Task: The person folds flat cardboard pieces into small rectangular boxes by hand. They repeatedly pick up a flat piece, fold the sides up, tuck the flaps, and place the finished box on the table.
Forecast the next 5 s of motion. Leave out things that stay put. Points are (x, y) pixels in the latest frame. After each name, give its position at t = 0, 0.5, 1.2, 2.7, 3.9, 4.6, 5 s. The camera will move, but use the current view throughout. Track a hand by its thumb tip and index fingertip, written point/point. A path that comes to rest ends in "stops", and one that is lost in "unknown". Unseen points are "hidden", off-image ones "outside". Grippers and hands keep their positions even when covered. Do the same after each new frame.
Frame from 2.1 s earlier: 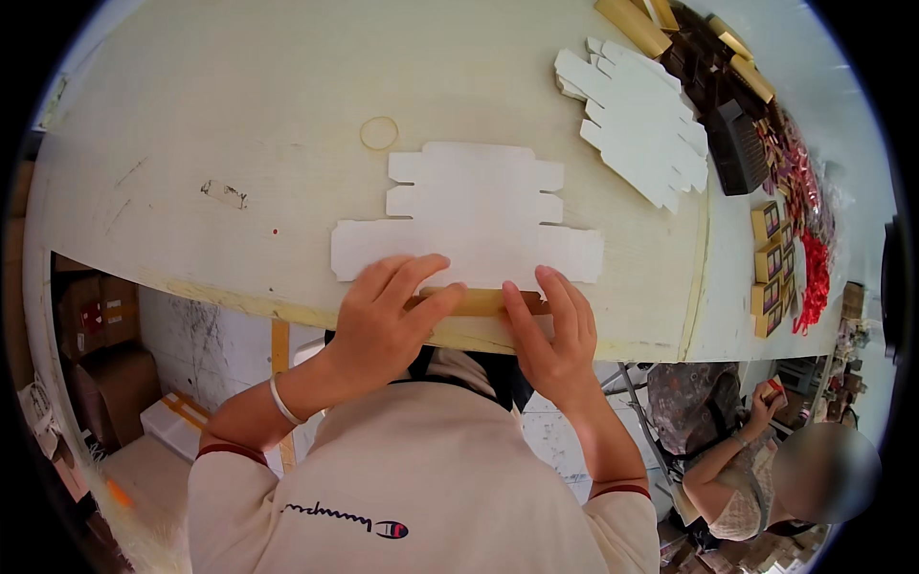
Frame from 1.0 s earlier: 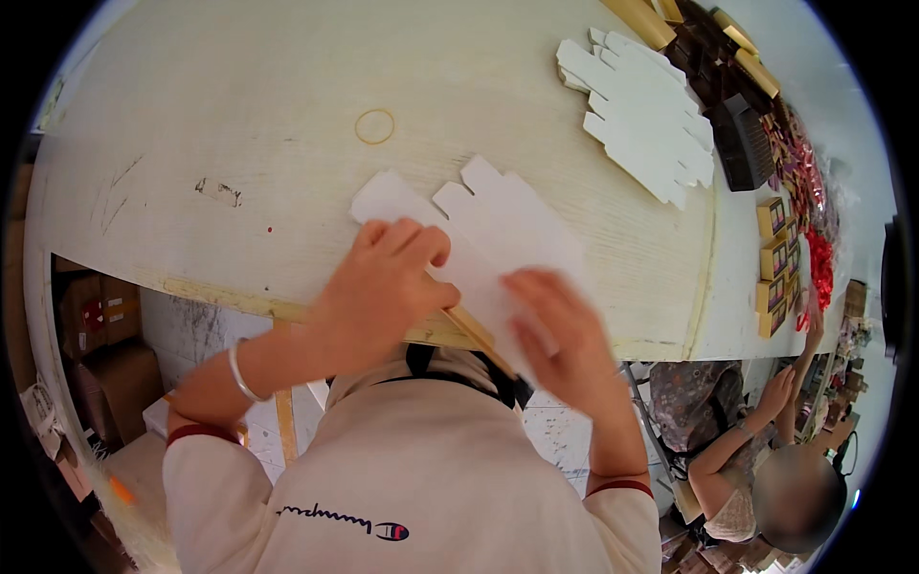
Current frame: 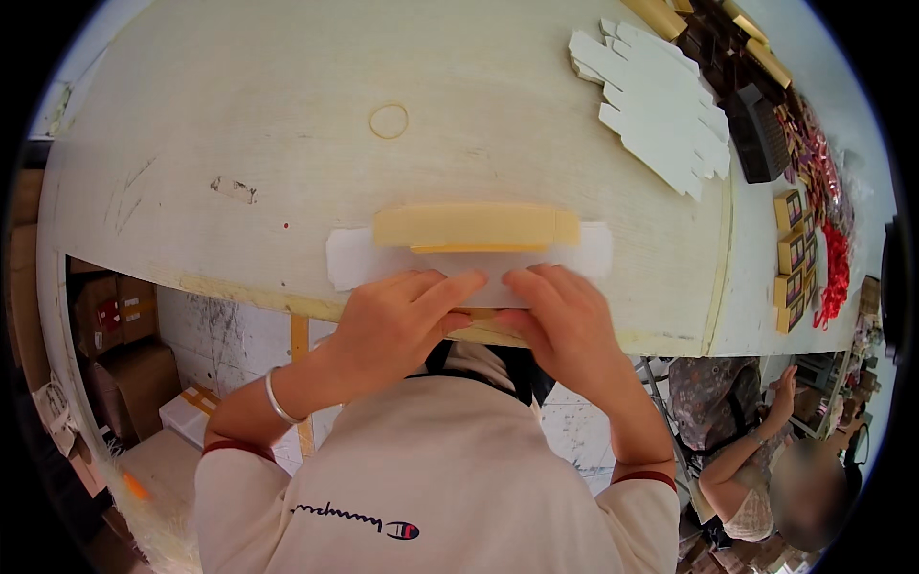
gold and white cardboard box blank: (471, 261) (441, 264) (443, 274) (610, 205) (668, 243) (672, 218) (671, 206)
left hand: (462, 320)/(458, 298) (422, 330)/(428, 311) (401, 324)/(411, 293) (567, 269)/(573, 256) (666, 301)/(670, 297) (657, 284)/(669, 265) (653, 276)/(669, 261)
right hand: (506, 312)/(508, 289) (473, 326)/(481, 288) (480, 314)/(472, 300) (605, 292)/(622, 275) (663, 336)/(670, 330) (681, 291)/(701, 274) (671, 287)/(681, 261)

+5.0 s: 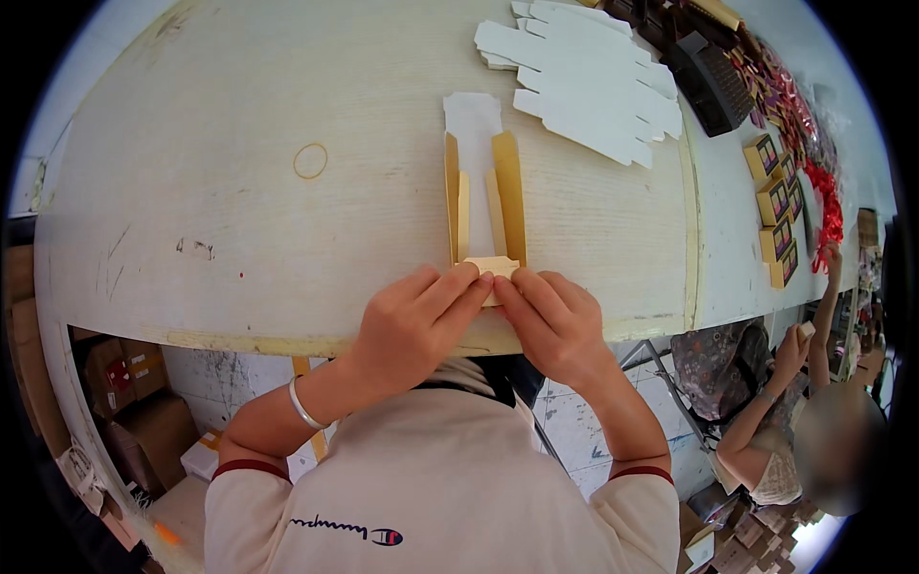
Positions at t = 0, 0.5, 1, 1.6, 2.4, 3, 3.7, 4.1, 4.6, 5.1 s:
gold and white cardboard box blank: (481, 212) (493, 208) (494, 204) (454, 325) (416, 269) (460, 218) (535, 245) (477, 239) (391, 254) (399, 236)
left hand: (468, 302)/(479, 282) (454, 292)/(470, 275) (461, 289)/(459, 290) (382, 398)/(386, 374) (381, 376)/(378, 354) (436, 308)/(447, 288) (519, 325)/(533, 320) (462, 337)/(478, 315) (376, 338)/(370, 309) (387, 340)/(391, 325)
right hand: (508, 306)/(501, 278) (499, 294)/(500, 283) (498, 295)/(507, 292) (560, 319)/(535, 282) (488, 364)/(451, 338) (469, 311)/(478, 296) (559, 384)/(567, 371) (501, 355)/(493, 343) (429, 350)/(419, 330) (434, 339)/(417, 310)

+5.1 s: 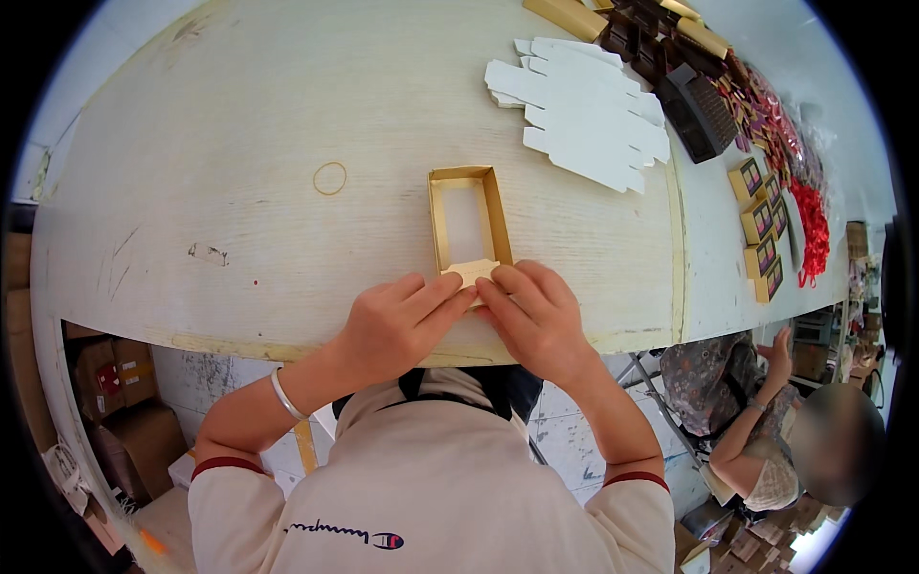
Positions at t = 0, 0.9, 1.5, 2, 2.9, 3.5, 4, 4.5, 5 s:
gold and white cardboard box blank: (468, 232) (484, 216) (467, 200) (410, 232) (329, 277) (310, 252) (498, 207) (703, 32) (703, 32)
gold and white cardboard box blank: (586, 113) (586, 113) (586, 113) (586, 113) (586, 113) (586, 113) (586, 113) (586, 113) (752, 70)
left hand: (452, 311)/(460, 296) (460, 282)/(459, 274) (436, 266)/(436, 248) (374, 245)/(399, 191) (302, 322)/(298, 261) (292, 271)/(290, 226) (405, 245)/(425, 128) (670, 255)/(686, 159) (731, 294)/(753, 248)
right hand: (488, 310)/(481, 285) (484, 288)/(483, 243) (472, 274)/(465, 254) (470, 279)/(454, 252) (347, 302)/(332, 252) (311, 278)/(308, 227) (529, 254)/(524, 153) (781, 103)/(792, 72) (762, 149)/(767, 125)

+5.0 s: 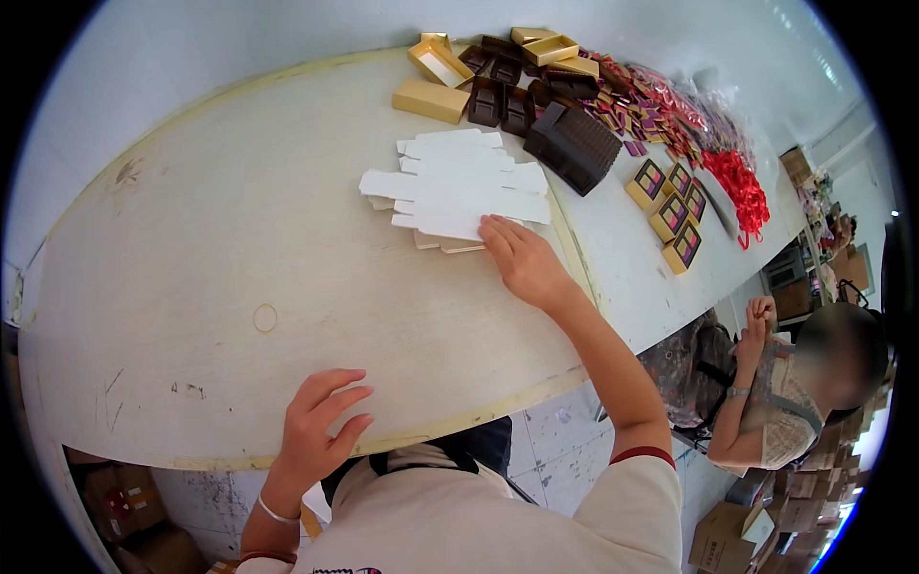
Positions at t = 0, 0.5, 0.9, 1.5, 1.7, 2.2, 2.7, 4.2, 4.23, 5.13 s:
gold and white cardboard box blank: (457, 187) (443, 251) (504, 233) (377, 401) (339, 398) (327, 410) (303, 412) (331, 413) stops
left hand: (367, 417)/(367, 394) (364, 471)/(364, 455) (381, 493)/(372, 472) (370, 435)/(370, 425) (338, 424)/(338, 412) (328, 446)/(323, 433) (308, 451)/(304, 439) (323, 464)/(319, 457) (318, 462)/(313, 456) (320, 441)/(315, 429)
right hand: (483, 255)/(481, 233) (457, 307)/(458, 289) (535, 294)/(533, 282) (401, 427)/(397, 419) (374, 426)/(368, 415) (360, 442)/(349, 432) (337, 431)/(328, 430) (366, 459)/(354, 447) (363, 458)/(351, 447) (343, 435)/(340, 428)

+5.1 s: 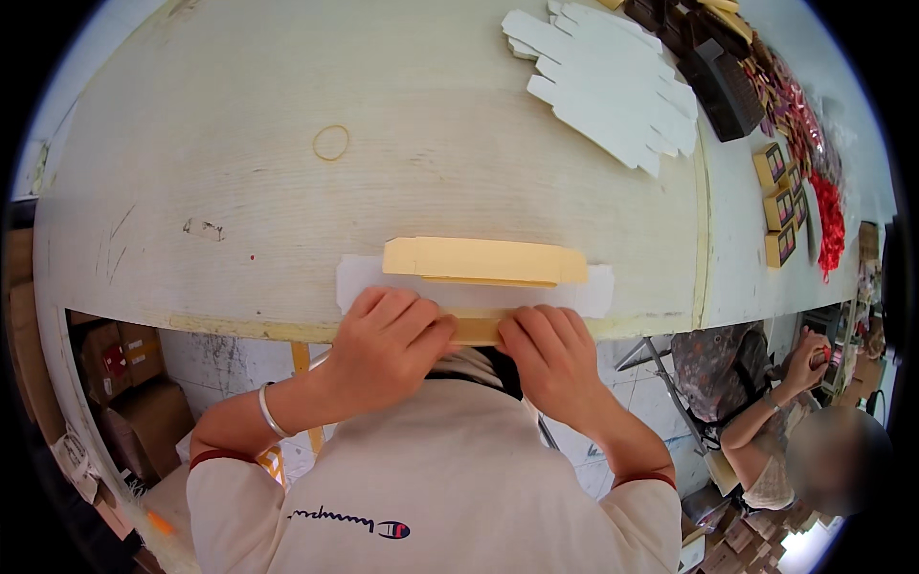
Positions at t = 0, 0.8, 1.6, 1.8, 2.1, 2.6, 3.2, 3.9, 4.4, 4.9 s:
gold and white cardboard box blank: (477, 291) (504, 296) (537, 282) (538, 279) (540, 284) (501, 275) (487, 273) (462, 240) (453, 223) (427, 214)
left hand: (448, 346)/(449, 319) (445, 320)/(461, 314) (499, 384)/(504, 364) (511, 371)/(515, 352) (512, 373)/(515, 362) (497, 358)/(500, 353) (488, 376)/(487, 353) (469, 314)/(474, 281) (446, 319)/(445, 306) (400, 297)/(404, 291)
right hand: (503, 339)/(506, 326) (503, 351)/(497, 347) (516, 376)/(533, 369) (529, 370)/(544, 356) (520, 376)/(535, 360) (535, 386)/(532, 382) (525, 359)/(519, 351) (512, 324)/(500, 307) (491, 320)/(475, 296) (444, 304)/(435, 291)

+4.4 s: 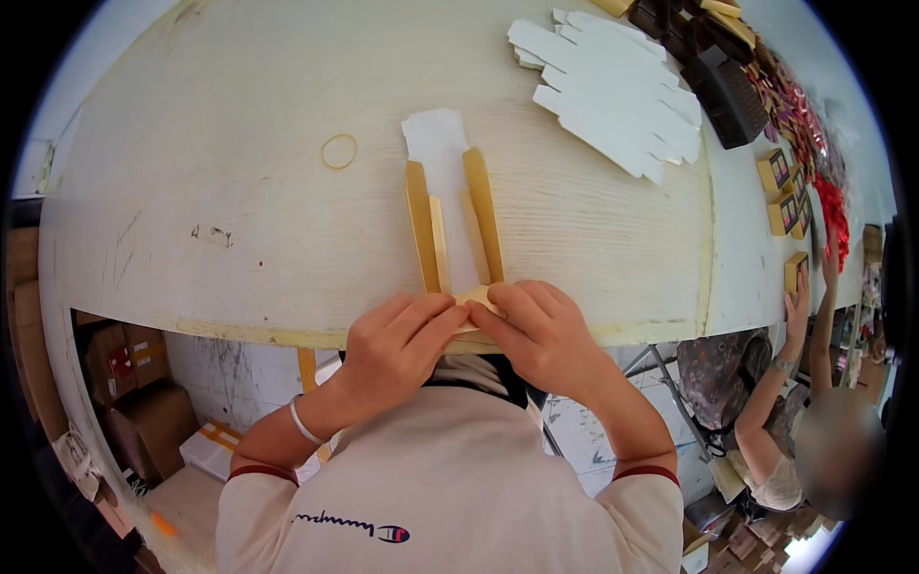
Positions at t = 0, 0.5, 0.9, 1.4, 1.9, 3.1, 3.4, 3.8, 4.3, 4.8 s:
gold and white cardboard box blank: (458, 235) (433, 226) (440, 236) (454, 283) (433, 292) (395, 251) (393, 258) (359, 261) (371, 241) (387, 227)
left hand: (452, 327)/(450, 315) (407, 306)/(411, 301) (392, 303)/(393, 286) (394, 278)/(410, 252) (390, 313)/(436, 305) (392, 327)/(394, 316) (387, 335)/(393, 328) (354, 349)/(357, 323) (363, 309)/(351, 268) (378, 306)/(377, 279)
right hand: (494, 329)/(479, 306) (450, 313)/(441, 301) (447, 328)/(438, 318) (403, 376)/(392, 339) (523, 324)/(478, 287) (408, 340)/(398, 307) (419, 370)/(409, 365) (384, 340)/(374, 329) (389, 304)/(388, 294) (403, 309)/(390, 281)

